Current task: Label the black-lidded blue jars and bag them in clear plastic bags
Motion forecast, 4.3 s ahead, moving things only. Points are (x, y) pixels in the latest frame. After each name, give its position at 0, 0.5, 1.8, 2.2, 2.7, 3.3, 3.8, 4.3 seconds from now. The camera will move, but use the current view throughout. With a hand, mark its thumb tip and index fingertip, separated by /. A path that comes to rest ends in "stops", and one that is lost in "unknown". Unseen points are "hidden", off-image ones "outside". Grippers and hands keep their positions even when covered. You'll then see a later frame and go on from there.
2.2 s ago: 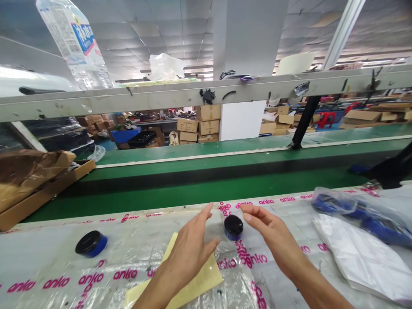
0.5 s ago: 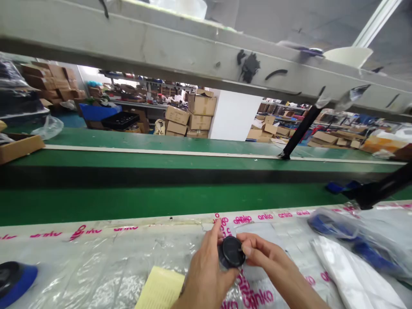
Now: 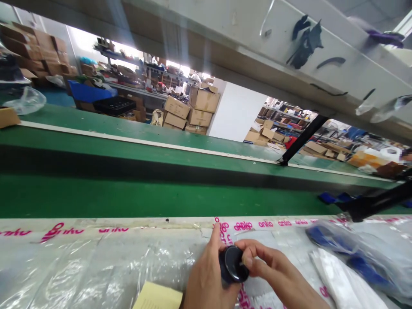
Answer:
right hand: (245, 253)/(244, 270) (239, 254)/(242, 269) (238, 254)/(241, 272) (237, 255)/(239, 270) (238, 256)/(239, 271) (239, 260)/(240, 270) (240, 261)/(239, 268) (240, 259)/(237, 253)

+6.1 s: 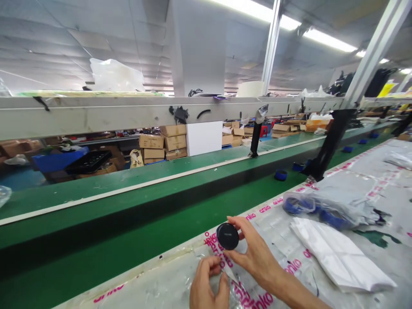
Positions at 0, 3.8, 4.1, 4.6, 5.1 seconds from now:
blue jar with black lid: (227, 236) outside stops
blue jar with black lid: (281, 175) (281, 175) (281, 175) (267, 178) (243, 190)
left hand: (221, 274)/(220, 261) (232, 307)/(229, 274) unknown
right hand: (231, 248)/(227, 222) (222, 246)/(221, 244) (232, 213)/(230, 209) (262, 174)/(264, 171) (240, 189)/(237, 186)

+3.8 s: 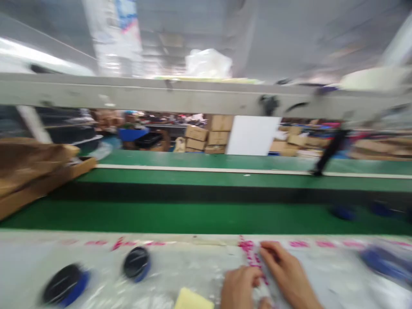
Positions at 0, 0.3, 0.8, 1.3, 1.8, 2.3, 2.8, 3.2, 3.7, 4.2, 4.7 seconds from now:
blue jar with black lid: (342, 211) (342, 211) (339, 203) (307, 205) (277, 293) (278, 287) (277, 284) (278, 290) (276, 290) (283, 291) (285, 296)
right hand: (262, 252)/(260, 251) (283, 225)/(279, 219) (332, 195)/(336, 192) (300, 202)/(293, 198) (276, 250)/(260, 266) (290, 305)/(272, 261) (280, 300)/(275, 258) (273, 297)/(275, 265) (299, 268)/(284, 260) (278, 263)/(270, 261) (280, 272)/(281, 285)

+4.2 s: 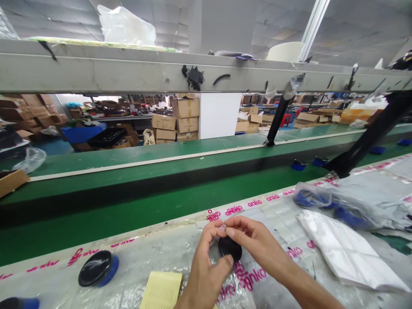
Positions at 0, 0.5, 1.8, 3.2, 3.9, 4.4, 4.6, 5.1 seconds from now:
left hand: (230, 255)/(227, 237) (222, 235)/(230, 242) (237, 266)/(222, 223) (237, 266)/(224, 224) (237, 264)/(224, 224) (235, 263)/(223, 225) (236, 263)/(223, 225) (233, 262)/(220, 224)
right hand: (226, 228)/(223, 228) (227, 235)/(230, 245) (256, 259)/(241, 254) (252, 263)/(240, 257) (250, 260)/(237, 255) (247, 263)/(236, 255) stops

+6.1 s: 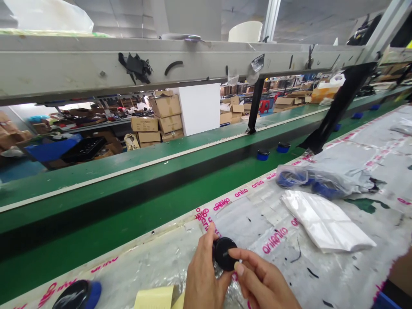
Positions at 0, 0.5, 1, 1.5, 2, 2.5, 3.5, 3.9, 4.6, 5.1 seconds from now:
right hand: (233, 261)/(227, 257) (234, 260)/(229, 258) (239, 255)/(234, 250) (235, 257)/(231, 255) (232, 258)/(228, 254) (233, 258)/(229, 256) (237, 271)/(228, 253) (239, 275)/(230, 253) (236, 275)/(232, 251) (238, 272)/(237, 246)

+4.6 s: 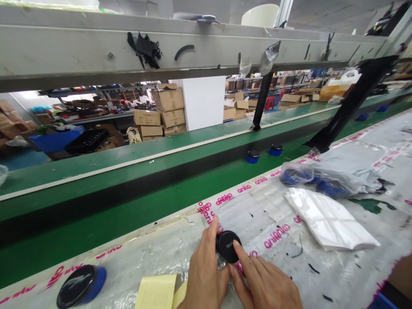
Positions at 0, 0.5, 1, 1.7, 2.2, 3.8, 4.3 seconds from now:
blue jar with black lid: (228, 246) (229, 247) (225, 246) (224, 243) (226, 242) (261, 194) (261, 194)
left hand: (224, 257)/(216, 219) (227, 259)/(216, 219) (230, 256)/(214, 218) (231, 256)/(208, 216) (230, 259)/(209, 216) (234, 236)/(218, 211) unknown
right hand: (238, 266)/(235, 244) (240, 264)/(240, 239) (237, 233)/(229, 239) (236, 259)/(224, 238) (248, 244)/(241, 220) (279, 196)/(278, 182) (242, 157)/(243, 150)

